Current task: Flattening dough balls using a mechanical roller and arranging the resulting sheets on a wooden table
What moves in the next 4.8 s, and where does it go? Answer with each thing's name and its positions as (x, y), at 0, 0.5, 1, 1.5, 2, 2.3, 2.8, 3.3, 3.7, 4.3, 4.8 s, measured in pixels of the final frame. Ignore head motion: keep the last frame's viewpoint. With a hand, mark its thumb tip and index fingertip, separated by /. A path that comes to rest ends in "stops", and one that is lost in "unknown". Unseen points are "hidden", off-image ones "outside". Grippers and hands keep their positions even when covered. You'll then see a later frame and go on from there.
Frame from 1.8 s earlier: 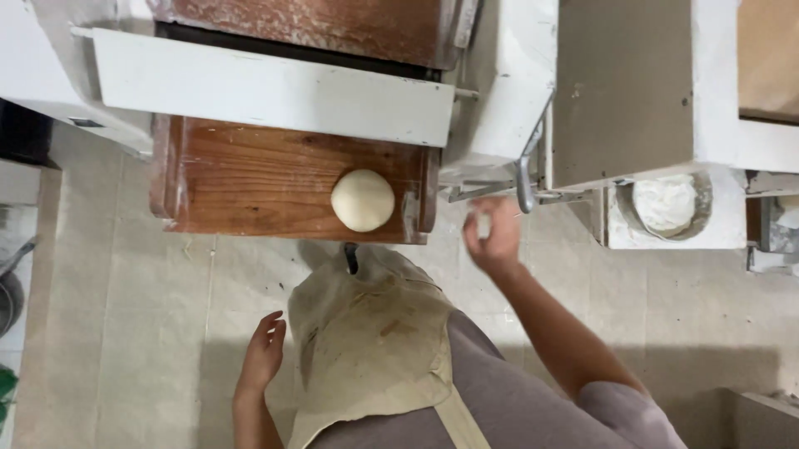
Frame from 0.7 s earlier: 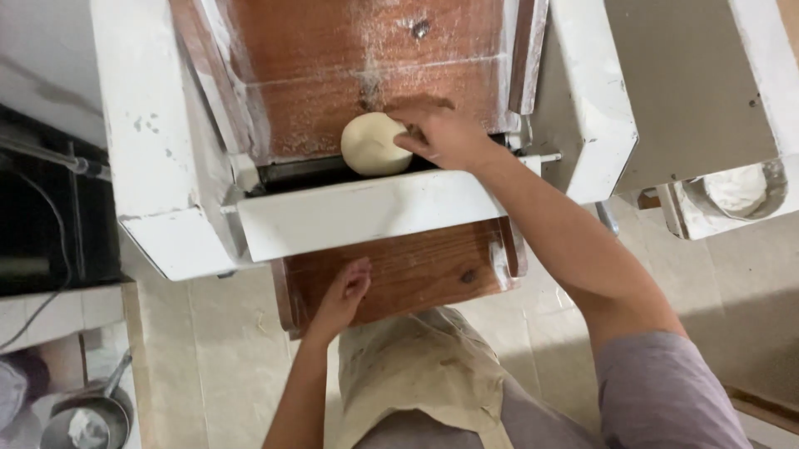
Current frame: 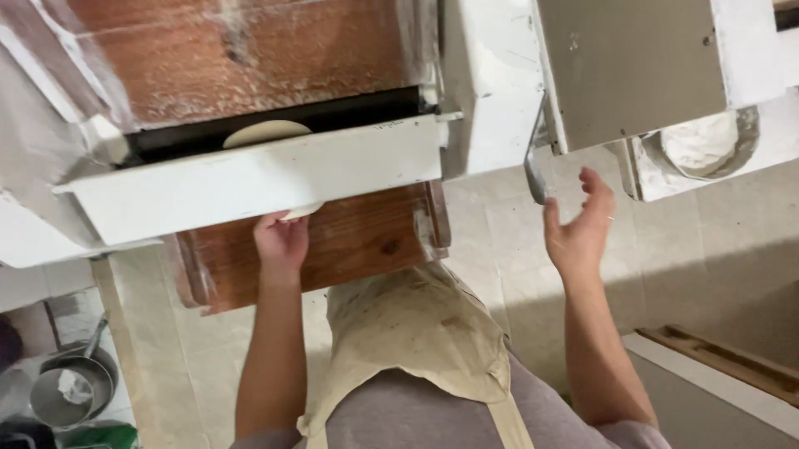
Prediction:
dough piece (ball rolled into a sheet): (267, 135) (282, 233) (291, 249) (285, 98) (314, 78) (320, 107) (341, 214) (335, 235) (342, 237) (280, 148) (262, 77)
gray metal roller lever: (536, 177) (545, 157) (551, 154) (551, 154) (551, 154) (548, 153) (544, 152) (557, 139) (563, 130) (555, 147) (555, 147)
left hand: (287, 210)/(278, 187) (291, 253)/(285, 246) (303, 261)/(295, 251) (226, 314)/(248, 299) (310, 204)/(286, 198) (328, 180)/(311, 172) (331, 217)/(323, 199) (341, 254)/(322, 234) (339, 247)/(326, 226) (253, 279)/(291, 270) (303, 208)/(300, 203)
right hand: (550, 203)/(586, 172) (553, 179)/(560, 165) (474, 247)/(476, 232) (265, 81)/(267, 22) (297, 2)/outside (432, 163)/(416, 153) (526, 173)/(551, 143) (561, 167)/(559, 151) (544, 175)/(564, 126) (277, 106)/(259, 74) outside

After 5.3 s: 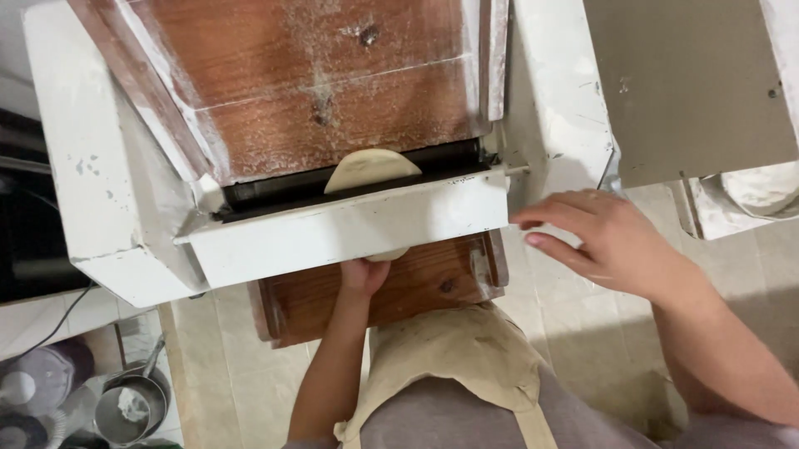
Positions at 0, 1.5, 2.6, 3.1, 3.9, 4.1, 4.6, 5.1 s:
dough piece (ball rolled into a sheet): (372, 172) (447, 319) (321, 129) (370, 158) (419, 316) (440, 367) outside outside
left hand: (370, 254)/(373, 224) (417, 334)/(413, 310) (357, 256)/(356, 250) (390, 250)/(390, 243) (392, 381)/(411, 359) (381, 324)/(404, 325) (550, 361)/(571, 368) (650, 390)/(656, 403)
right hand: (527, 236)/(510, 220) (490, 353)/(468, 306) (351, 127)/(340, 104) (412, 259)/(420, 247) (432, 361)/(430, 357) (463, 416)/(460, 411) outside outside

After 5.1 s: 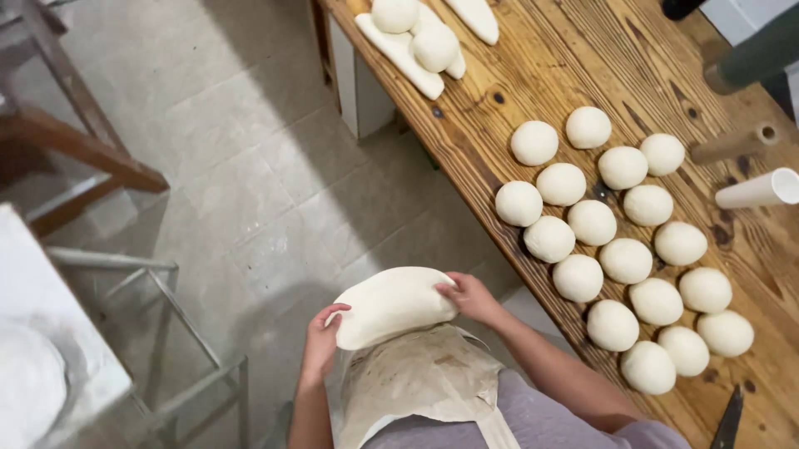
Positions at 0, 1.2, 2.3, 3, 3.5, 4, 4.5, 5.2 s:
dough piece (ball rolled into a sheet): (393, 306) outside outside outside outside (484, 7) stops
dough ball: (518, 203) (518, 203) (518, 203) (518, 203) (518, 203) (518, 203) (519, 168) outside
dough ball: (534, 142) (534, 142) (534, 142) (534, 142) (534, 142) (534, 142) (534, 142) (585, 138)
left hand: (340, 316)/(349, 310) outside outside outside outside outside (497, 36)/(515, 36) outside
right hand: (436, 286)/(434, 285) outside outside (525, 8)/(540, 4) outside/(532, 7) (513, 29)/(529, 34) (527, 116)/(551, 144) (562, 109)/(613, 117)

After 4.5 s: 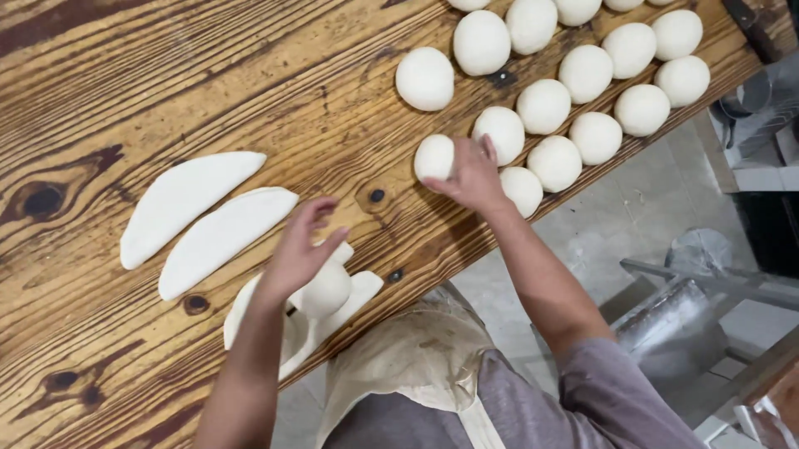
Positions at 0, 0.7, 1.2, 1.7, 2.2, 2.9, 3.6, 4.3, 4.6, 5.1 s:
dough ball: (436, 160) (218, 234) (157, 242) (163, 254) (256, 269) hidden hidden hidden hidden hidden
dough ball: (424, 79) (413, 72) (229, 195) (253, 202) stops
dough piece (ball rolled into a sheet): (521, 192) (521, 192) (521, 192) (521, 192) (521, 192) (524, 188) (524, 183) (533, 192) (521, 216) (438, 241)
dough ball: (468, 4) (468, 4) (468, 4) (468, 4) (468, 4) (468, 4) (468, 4) outside (458, 21) (413, 152)
left hand: (347, 235)/(336, 203) (232, 230)/(190, 208) (158, 222)/(134, 218) (156, 259)/(121, 245) (514, 204)/(493, 184) (543, 189)/(503, 169) (537, 172)/(492, 180) (552, 177)/(511, 189) (529, 199)/(497, 207) (445, 203)/(408, 208)
right hand: (423, 177)/(450, 143) (397, 114)/(416, 41) (239, 229)/(216, 169) (311, 245)/(307, 202) (554, 288)/(562, 273) (580, 195)/(574, 178) (597, 120)/(582, 110) outside (443, 39)/outside (404, 167)/(379, 168)

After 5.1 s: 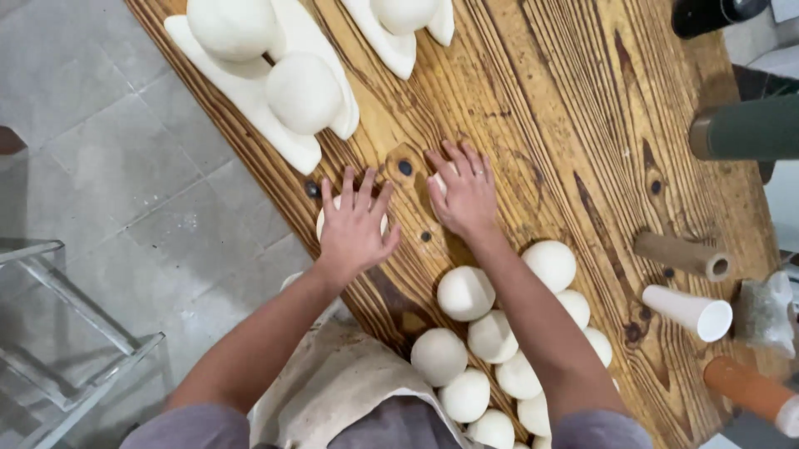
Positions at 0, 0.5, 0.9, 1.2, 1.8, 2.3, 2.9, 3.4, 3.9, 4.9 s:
dough piece (ball rolled into a sheet): (350, 222) (358, 215) (364, 242) (334, 342) outside outside outside outside outside outside
dough ball: (447, 190) (446, 188) (454, 209) (427, 260) outside outside outside stops
left hand: (396, 226)/(389, 184) (409, 215)/(407, 165) (363, 269)/(371, 225) (346, 349)/(333, 318) outside outside outside outside outside outside
right hand: (431, 180)/(428, 153) (420, 175)/(434, 128) (445, 240)/(457, 189) (411, 281)/(425, 246) outside outside outside outside outside outside

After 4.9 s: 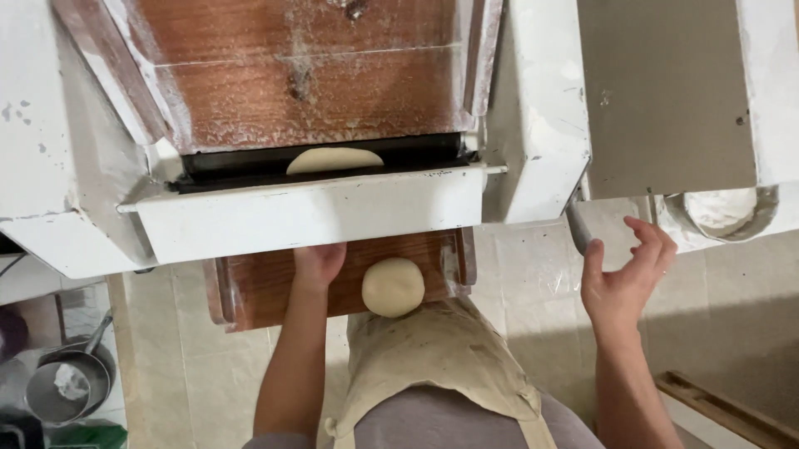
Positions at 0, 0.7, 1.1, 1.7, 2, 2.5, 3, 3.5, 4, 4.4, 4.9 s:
gray metal roller lever: (579, 228) (600, 198) (611, 221) (611, 221) (611, 221) (611, 221) (603, 209) (622, 207) (542, 267) stops
dough piece (ball rolled into a sheet): (335, 162) (339, 269) (367, 294) (301, 89) (322, 124) (330, 147) (345, 260) (343, 278) (355, 305) (308, 126) (287, 124)
left hand: (324, 219)/(331, 201) (343, 287)/(322, 269) (364, 305)/(346, 283) (283, 305)/(307, 292) (321, 238)/(293, 232) (322, 230)/(318, 190) (348, 279)/(331, 251) (342, 311)/(324, 286) (328, 318)/(340, 284) (268, 359)/(314, 326) (311, 237)/(302, 215)
right hand: (598, 240)/(628, 220) (604, 221)/(601, 193) (508, 291)/(501, 261) (304, 40)/(307, 41) (325, 76)/(333, 64) (552, 262)/(546, 244) (582, 219)/(602, 197) (604, 215)/(608, 190) (404, 363)/(389, 308) (288, 27)/outside (300, 59)/(300, 34)

